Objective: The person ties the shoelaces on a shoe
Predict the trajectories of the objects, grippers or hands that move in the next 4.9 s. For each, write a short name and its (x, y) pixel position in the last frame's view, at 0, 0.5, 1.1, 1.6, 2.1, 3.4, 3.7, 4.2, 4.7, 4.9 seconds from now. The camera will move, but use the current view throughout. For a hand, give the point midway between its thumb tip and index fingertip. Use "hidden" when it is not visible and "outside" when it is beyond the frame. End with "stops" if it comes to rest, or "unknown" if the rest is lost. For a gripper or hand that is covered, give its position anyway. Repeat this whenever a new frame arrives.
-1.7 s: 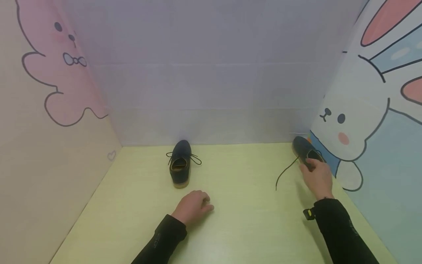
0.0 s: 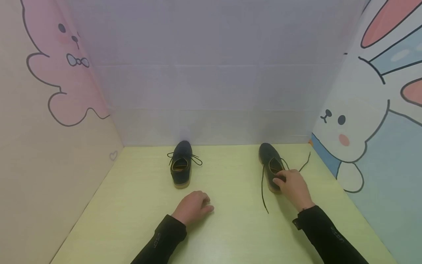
dark navy shoe: (272, 166) (240, 182) (226, 193) stops
black shoelace: (271, 161) (239, 176) (226, 184) stops
left hand: (210, 206) (211, 201) (213, 191) (213, 190) (197, 193) (207, 187) (207, 182) (207, 177) stops
right hand: (275, 179) (238, 202) (230, 199) (239, 190) (238, 193) (241, 193) (240, 185) (241, 177) (246, 177) (247, 179)

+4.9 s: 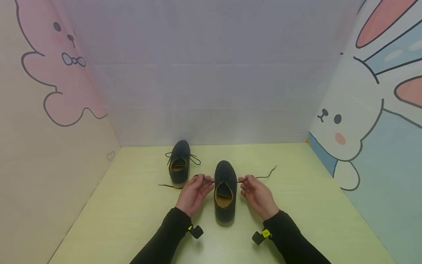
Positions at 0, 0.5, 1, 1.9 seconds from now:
black shoelace: (225, 181) (225, 185) (225, 183) (234, 177)
left hand: (203, 176) (200, 176) (213, 167) (234, 177)
right hand: (246, 177) (254, 177) (253, 168) (243, 161)

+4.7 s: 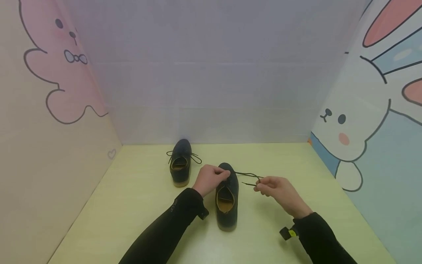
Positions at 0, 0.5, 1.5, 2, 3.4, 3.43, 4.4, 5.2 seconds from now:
black shoelace: (242, 175) (233, 179) (232, 178) (233, 177) (232, 179) (232, 179) (236, 176) (240, 177)
right hand: (256, 186) (231, 190) (229, 187) (230, 188) (227, 186) (227, 186) (240, 179) (266, 174)

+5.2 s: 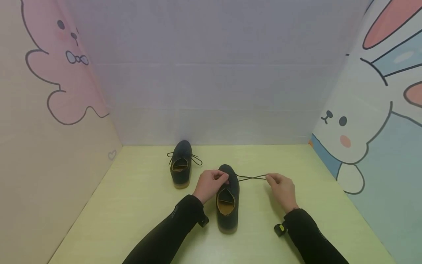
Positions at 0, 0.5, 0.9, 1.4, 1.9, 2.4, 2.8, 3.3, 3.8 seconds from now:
black shoelace: (241, 178) (238, 183) (238, 184) (234, 182) (233, 183) (229, 181) (225, 183) stops
left hand: (228, 177) (229, 177) (229, 177) (230, 177) (229, 176) (223, 170) (208, 165) (185, 171) (183, 177)
right hand: (266, 176) (265, 188) (263, 190) (240, 189) (239, 193) (239, 193) (244, 191) (249, 183) (258, 181)

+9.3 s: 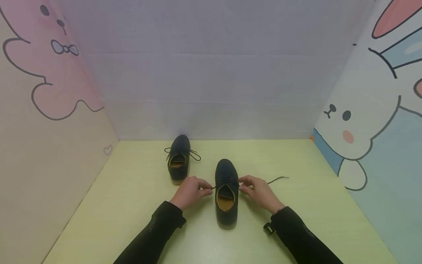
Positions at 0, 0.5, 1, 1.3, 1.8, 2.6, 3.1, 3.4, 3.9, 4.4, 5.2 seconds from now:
black shoelace: (227, 184) (227, 184) (227, 184) (227, 184) (227, 184) (226, 183) (227, 182) (226, 181) (225, 174) (225, 171) (228, 173)
left hand: (212, 191) (209, 191) (207, 191) (205, 192) (196, 193) (196, 178) (203, 171) (205, 162) (218, 158) (226, 158) (227, 176)
right hand: (238, 185) (240, 187) (242, 187) (243, 188) (251, 189) (251, 190) (249, 190) (245, 185) (227, 174) (222, 173) (224, 168)

